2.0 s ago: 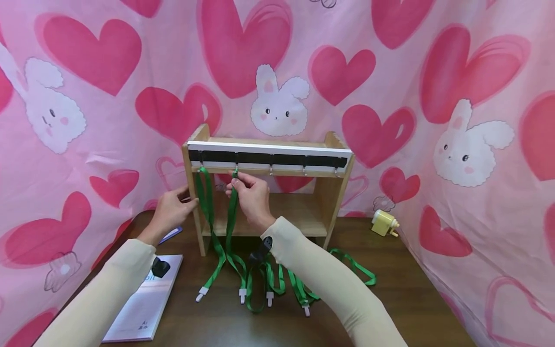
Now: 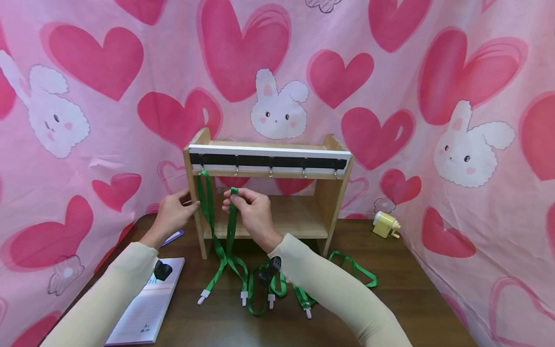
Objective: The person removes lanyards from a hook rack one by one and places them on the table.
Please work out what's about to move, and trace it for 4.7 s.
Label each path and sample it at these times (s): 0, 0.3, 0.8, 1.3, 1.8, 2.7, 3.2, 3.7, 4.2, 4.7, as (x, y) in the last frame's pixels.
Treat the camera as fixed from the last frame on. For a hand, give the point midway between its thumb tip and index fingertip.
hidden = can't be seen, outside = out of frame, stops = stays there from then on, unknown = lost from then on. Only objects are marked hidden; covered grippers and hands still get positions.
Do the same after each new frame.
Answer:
green lanyard with white clip: (230, 243) (229, 252) (238, 263) (247, 272) (240, 281) (237, 290) (235, 291) stops
right hand: (225, 196) (225, 213) (233, 230) (241, 235) (229, 248) (227, 260) (228, 260) (230, 258) (229, 254) (232, 230)

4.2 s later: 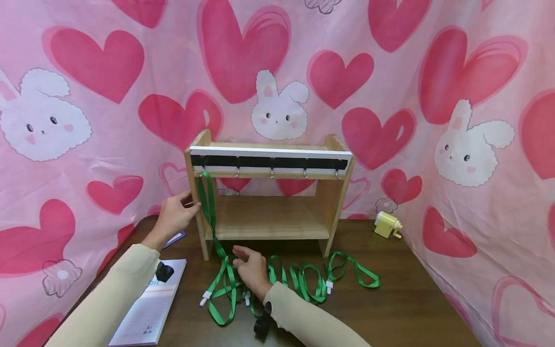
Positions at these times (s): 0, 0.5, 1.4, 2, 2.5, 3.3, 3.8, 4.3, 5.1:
green lanyard with white clip: (214, 237) (214, 237) (214, 237) (214, 237) (207, 235) (213, 235) (207, 236) (206, 238) (207, 247)
right hand: (231, 255) (233, 231) (207, 181) (199, 177) (190, 178) (194, 178) (193, 179) (191, 180) (188, 198)

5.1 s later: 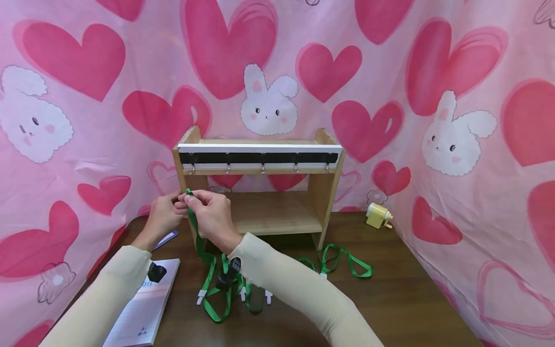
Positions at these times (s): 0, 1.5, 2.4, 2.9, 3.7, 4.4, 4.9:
green lanyard with white clip: (199, 246) (196, 273) (192, 279) (192, 287) (195, 288) (195, 283) (195, 283)
right hand: (177, 197) (181, 245) (186, 257) (185, 268) (188, 271) (184, 273) (183, 267)

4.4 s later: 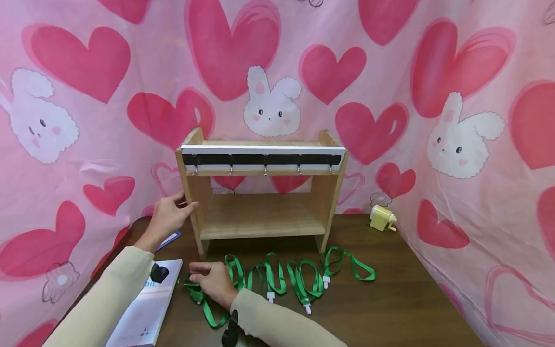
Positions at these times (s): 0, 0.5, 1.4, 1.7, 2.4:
right hand: (186, 274) (186, 268) (210, 242) (229, 237) (277, 217)

